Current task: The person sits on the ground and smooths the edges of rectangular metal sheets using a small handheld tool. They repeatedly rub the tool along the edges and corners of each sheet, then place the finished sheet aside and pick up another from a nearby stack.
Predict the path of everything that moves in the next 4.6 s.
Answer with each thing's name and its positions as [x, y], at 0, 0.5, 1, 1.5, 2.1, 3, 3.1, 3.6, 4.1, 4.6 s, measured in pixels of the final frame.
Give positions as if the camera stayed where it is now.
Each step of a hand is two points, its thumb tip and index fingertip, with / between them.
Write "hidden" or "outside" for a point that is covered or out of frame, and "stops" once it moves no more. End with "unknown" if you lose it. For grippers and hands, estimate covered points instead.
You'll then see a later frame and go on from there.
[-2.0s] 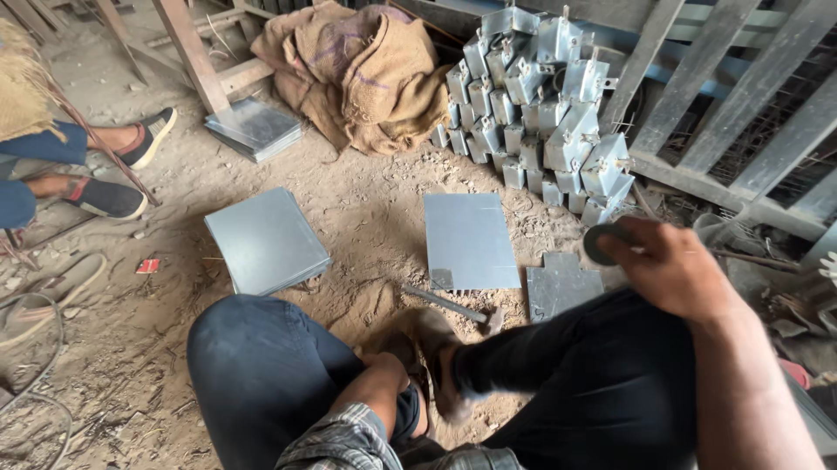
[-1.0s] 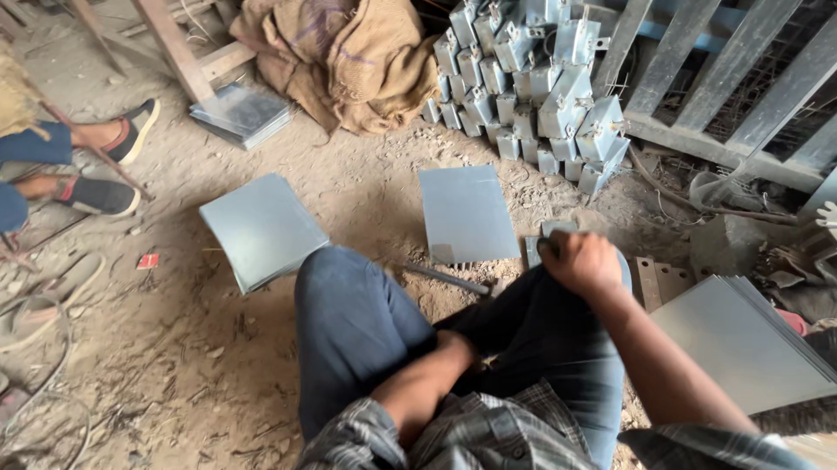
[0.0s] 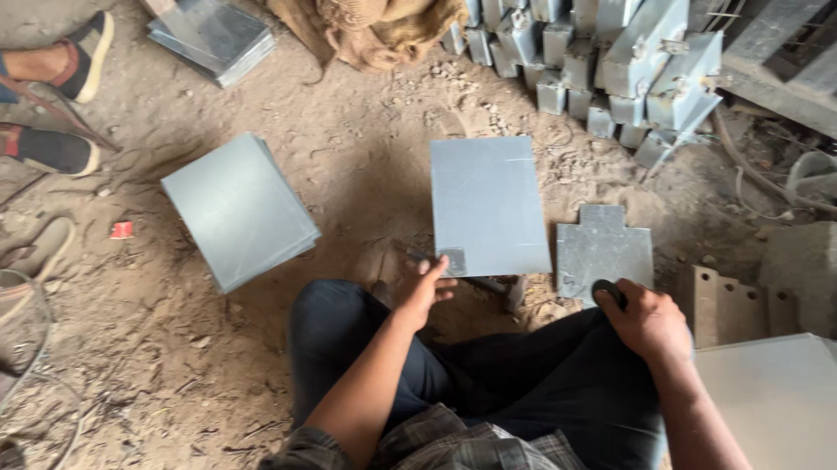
small dark abrasive disc: [607, 292] [611, 292] [616, 288] [612, 287] [488, 301] [479, 323] [487, 315] [478, 257] [477, 282] [479, 280]
rectangular metal sheet with scribe marks: [488, 205] [500, 208] [499, 204] [495, 210] [493, 221] [490, 220] [495, 219] stops
left hand: [443, 259]/[445, 262] [446, 254]/[454, 255] [456, 259]/[457, 261] [456, 268]/[455, 271] [452, 283]/[452, 282] [459, 267]/[464, 273] [459, 266]/[467, 271] stops
right hand: [597, 295]/[615, 293] [600, 295]/[619, 295] [603, 292]/[624, 289] [604, 285]/[620, 284] [483, 299]/[488, 297] [473, 324]/[480, 316] [479, 310]/[485, 306] [475, 256]/[485, 262] [475, 280]/[484, 285] [476, 275]/[488, 283]

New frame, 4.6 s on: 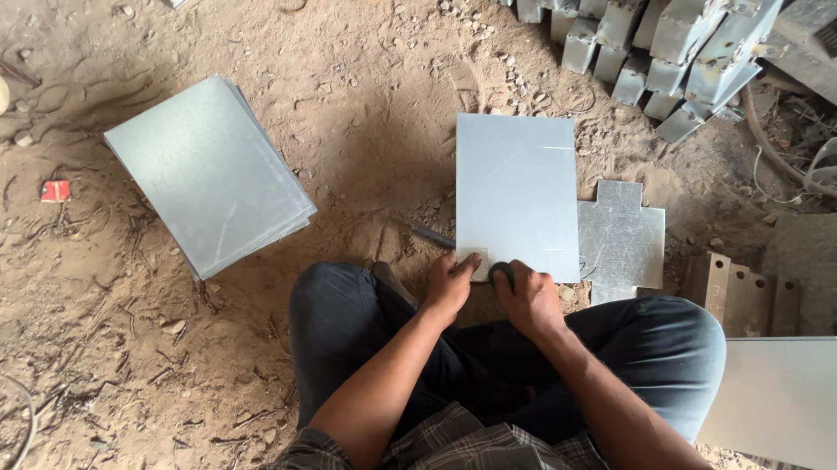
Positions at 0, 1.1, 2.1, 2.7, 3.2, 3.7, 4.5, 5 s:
small dark abrasive disc: [501, 275] [501, 261] [513, 263] [504, 280] [502, 337] [498, 324] [514, 332] [514, 336]
rectangular metal sheet with scribe marks: [517, 197] [514, 192] [516, 201] [515, 199] [516, 198] [512, 202] [553, 209] [553, 209]
left hand: [477, 256]/[481, 255] [478, 252]/[482, 250] [479, 256]/[484, 256] [477, 256]/[485, 257] [477, 254]/[481, 253] [470, 254]/[473, 251] [423, 371]/[399, 326] unknown
right hand: [498, 270]/[510, 278] [499, 263]/[506, 263] [508, 272]/[517, 247] [497, 283]/[504, 258] [499, 332]/[495, 309] [495, 340]/[494, 310] [512, 350]/[501, 319] [517, 349]/[500, 318]

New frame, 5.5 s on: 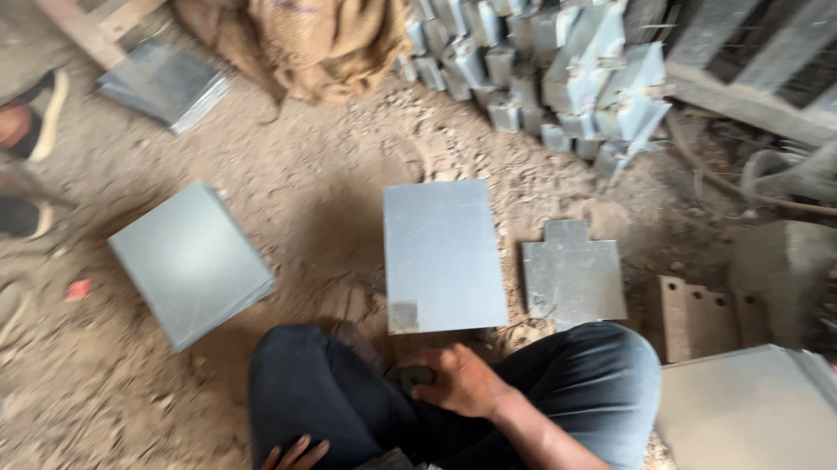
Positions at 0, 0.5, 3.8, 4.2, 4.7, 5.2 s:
small dark abrasive disc: [417, 379] [425, 390] [427, 379] [425, 375] [444, 331] [408, 303]
right hand: [416, 393]/[403, 364] [426, 403]/[417, 373] [429, 379]/[419, 363] [429, 378]/[427, 361] [447, 334]/[450, 326] [409, 306]/[408, 296]

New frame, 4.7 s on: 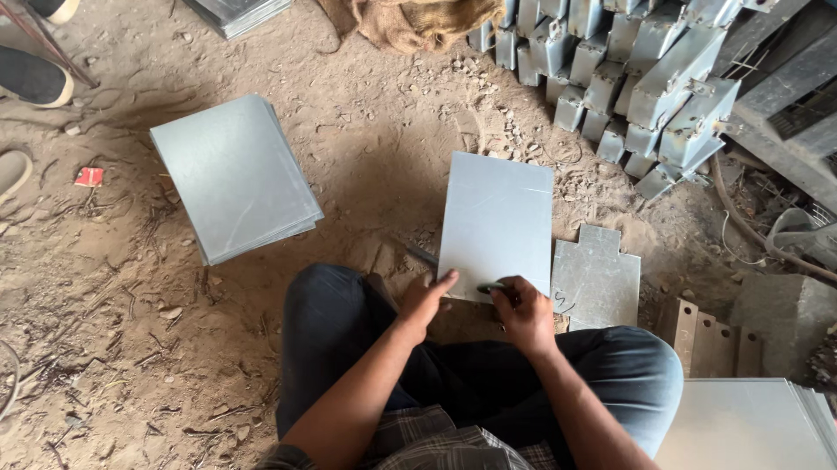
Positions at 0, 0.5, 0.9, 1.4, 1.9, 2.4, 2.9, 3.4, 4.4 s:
small dark abrasive disc: [493, 289] [467, 255] [457, 258] [465, 258] [466, 259] [462, 258] [456, 261] [449, 258] [456, 260]
left hand: [452, 271]/[449, 274] [457, 275]/[465, 280] [455, 274]/[465, 275] [460, 275]/[470, 276] stops
right hand: [496, 292]/[499, 286] [467, 258]/[466, 249] [457, 262]/[454, 249] [462, 264]/[455, 250] [466, 263]/[458, 248] [463, 262]/[454, 247] [456, 261]/[448, 251] [450, 255]/[441, 246] [455, 262]/[451, 254]

